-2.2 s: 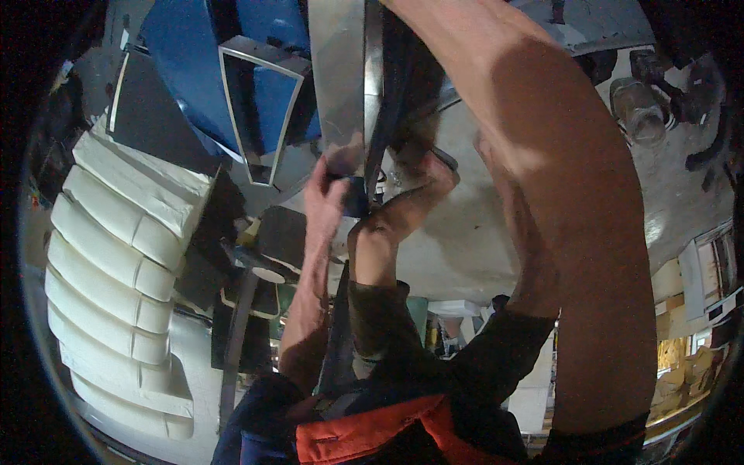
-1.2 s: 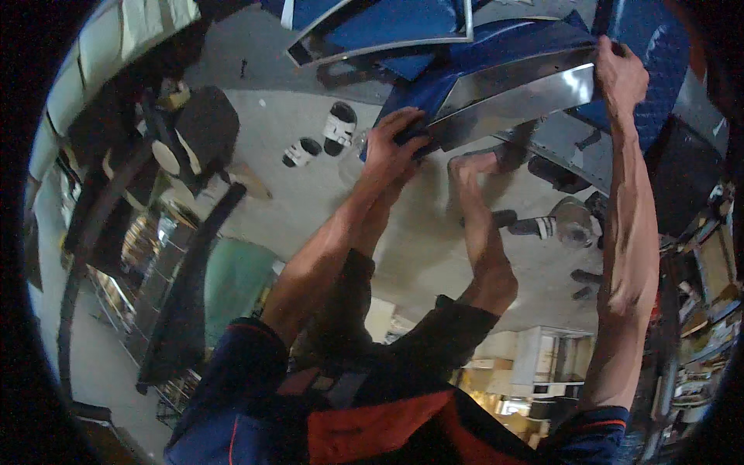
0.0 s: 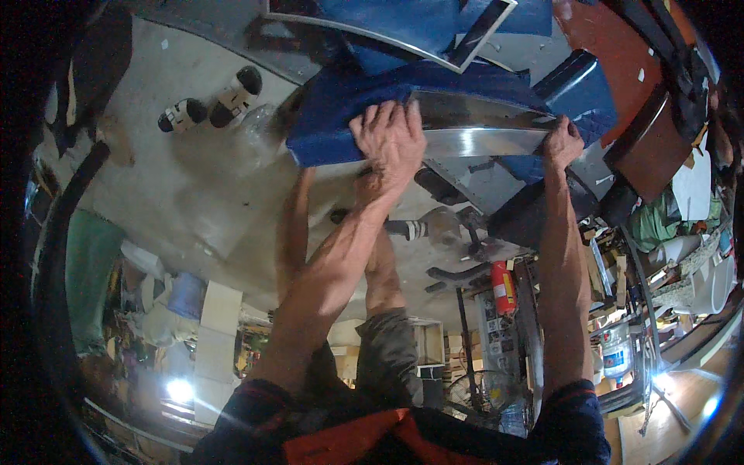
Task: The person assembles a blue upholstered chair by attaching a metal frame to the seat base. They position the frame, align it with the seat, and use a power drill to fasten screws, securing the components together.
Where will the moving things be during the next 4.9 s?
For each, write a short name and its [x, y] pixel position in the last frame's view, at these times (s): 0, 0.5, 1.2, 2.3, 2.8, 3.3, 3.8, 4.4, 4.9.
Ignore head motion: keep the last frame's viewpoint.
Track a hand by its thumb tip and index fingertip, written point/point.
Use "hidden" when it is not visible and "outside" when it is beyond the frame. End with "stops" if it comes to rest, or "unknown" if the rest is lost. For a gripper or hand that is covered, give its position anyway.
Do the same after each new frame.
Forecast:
polished steel frame: [482, 128] [474, 121] [469, 118] [461, 118] [459, 118] [467, 119] [467, 119] [499, 118] [514, 110]
curved blue upholstered chair panel: [401, 88] [405, 82] [403, 81] [399, 81] [423, 76] [449, 82] [436, 77] [500, 82] [534, 93]
left hand: [413, 106]/[406, 109] [392, 97]/[384, 103] [397, 106]/[388, 96] [385, 149]/[382, 108] [375, 128]/[373, 104] [352, 126]/[361, 114] [343, 123]/[343, 112] [473, 126]/[485, 93] [509, 130]/[522, 98]
right hand: [563, 116]/[564, 122] [551, 107]/[550, 116] [554, 104]/[553, 112] [550, 103]/[551, 112] [548, 100]/[547, 108] [538, 102]/[535, 110] [542, 101]/[539, 109] [542, 97]/[539, 108] [560, 109]/[541, 104]

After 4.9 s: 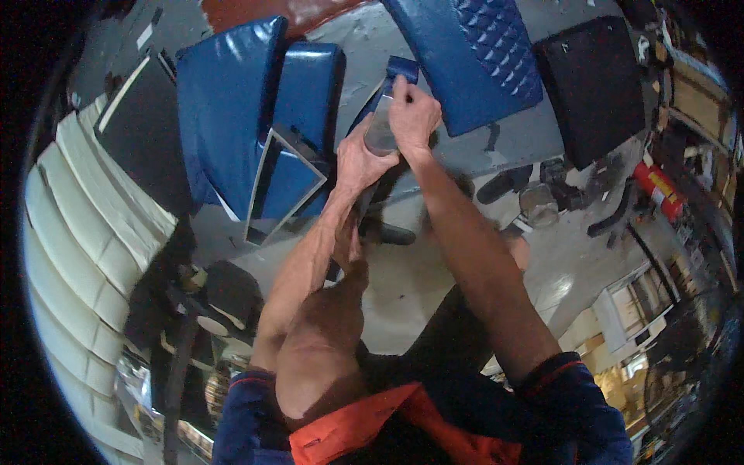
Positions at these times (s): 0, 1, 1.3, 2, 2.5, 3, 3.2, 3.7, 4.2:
polished steel frame: [380, 137] [356, 139] [349, 142] [311, 141] [309, 136] [330, 136] [333, 138] [321, 148] [314, 144]
curved blue upholstered chair panel: [372, 107] [377, 165] [373, 179] [354, 143] [354, 141] [373, 128] [374, 129] [363, 152] [356, 141]
left hand: [398, 149]/[379, 117] [381, 148]/[364, 134] [378, 146]/[360, 132] [335, 160]/[329, 153] [333, 168]/[334, 166] [332, 140]/[336, 137] [329, 139]/[336, 137] [319, 137]/[327, 137] [319, 138]/[319, 134]
right hand: [396, 80]/[396, 92] [403, 117]/[408, 94] [399, 117]/[403, 90] [353, 198]/[356, 196] [348, 191]/[354, 189] [373, 167]/[377, 156] [375, 160]/[381, 154] [436, 156]/[436, 159] [575, 183]/[582, 206]

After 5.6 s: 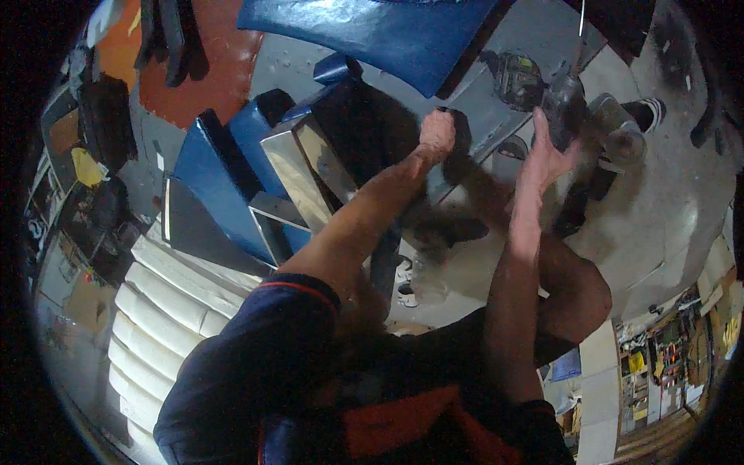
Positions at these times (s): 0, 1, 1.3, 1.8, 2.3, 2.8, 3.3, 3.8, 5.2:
cordless drill with long bit: [546, 99] [578, 212] [560, 251] [587, 284] [566, 279] [533, 304] [492, 341] [469, 375] [393, 395]
small screw: hidden [217, 170] [268, 191] [291, 178] [308, 176] hidden hidden hidden hidden
left hand: [445, 126]/[443, 125] [210, 171]/[214, 164] [265, 196]/[265, 185] [288, 188]/[290, 173] [306, 184]/[304, 174] [314, 183]/[318, 171] [302, 181]/[313, 176] [296, 176]/[311, 168] [307, 167]/[323, 162]
right hand: [537, 109]/[566, 112] [556, 219]/[556, 180] [535, 263]/[539, 248] [564, 289]/[574, 274] [553, 291]/[563, 276] [529, 302]/[538, 284] [483, 341]/[487, 322] [471, 366]/[464, 342] [406, 403]/[405, 375]

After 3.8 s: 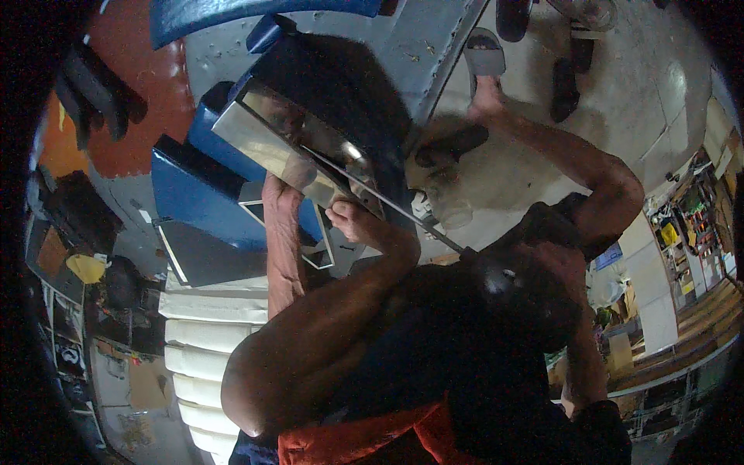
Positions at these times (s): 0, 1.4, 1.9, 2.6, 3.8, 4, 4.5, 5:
cordless drill with long bit: [529, 285] [459, 337] [460, 345] [443, 343] [437, 337] [440, 330] [448, 329] [439, 326]
left hand: [274, 152]/[286, 138] [280, 137]/[295, 125] [272, 138]/[285, 125] [273, 137]/[286, 123] [294, 144]/[279, 132] [290, 143]/[271, 134] [236, 129]/[256, 116] [253, 83]/[256, 78]
right hand: [528, 274]/[514, 250] [477, 339]/[467, 308] [477, 345]/[469, 308] [461, 339]/[453, 304] [459, 332]/[448, 298] [461, 329]/[451, 295] [459, 328]/[455, 292] [461, 321]/[455, 289]

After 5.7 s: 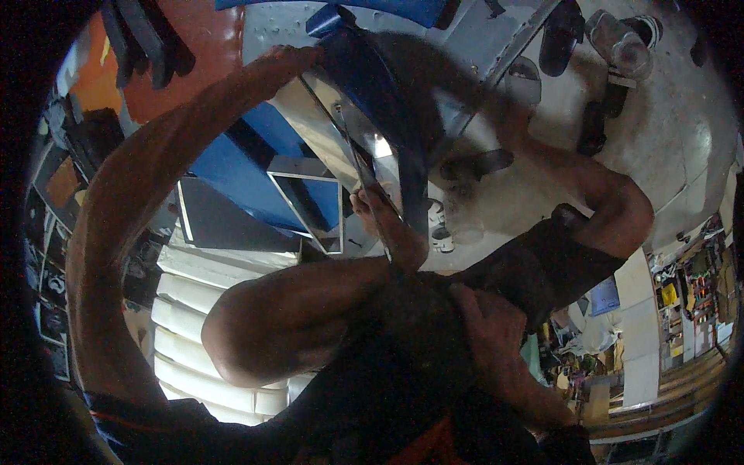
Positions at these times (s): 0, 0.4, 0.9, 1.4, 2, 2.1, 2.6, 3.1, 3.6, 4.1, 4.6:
cordless drill with long bit: [439, 320] [436, 320] [441, 318] [437, 317] [439, 316] [440, 316] [439, 312] [442, 313] [448, 311] [449, 309] [459, 300]
left hand: [321, 63]/[316, 58] [323, 64]/[319, 59] [318, 64]/[314, 60] [317, 62]/[314, 57] [314, 63]/[312, 60] [314, 64]/[312, 60] [310, 63]/[308, 62] [314, 67]/[313, 59] [309, 70]/[317, 59] [302, 62]/[308, 61] [312, 59]/[319, 54]
right hand: [459, 318]/[453, 287] [457, 323]/[453, 291] [462, 317]/[458, 287] [460, 315]/[457, 288] [463, 313]/[457, 284] [462, 313]/[457, 283] [464, 307]/[459, 280] [466, 308]/[459, 280] [465, 306]/[464, 272] [461, 305]/[464, 274] [479, 292]/[477, 267]

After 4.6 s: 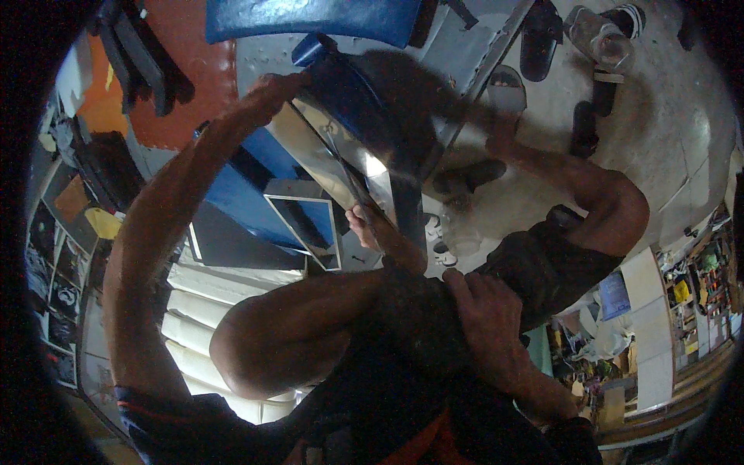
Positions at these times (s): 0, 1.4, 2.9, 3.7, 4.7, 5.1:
polished steel frame: [329, 151] [329, 153] [331, 169] [339, 146] [353, 167] [347, 177]
curved blue upholstered chair panel: [377, 123] [377, 124] [370, 135] [371, 124] [343, 178] [347, 189]
cordless drill with long bit: [436, 312] [449, 303] [593, 51] outside hidden hidden
left hand: [296, 87]/[303, 81] [301, 81]/[289, 87] [283, 126]/[258, 110] [374, 185]/[350, 184] [399, 231]/[382, 229] [392, 228]/[381, 227]
right hand: [456, 303]/[452, 279] [451, 302]/[453, 273] [568, 29]/[567, 17] outside [316, 133]/[264, 116] [316, 120]/[261, 100]

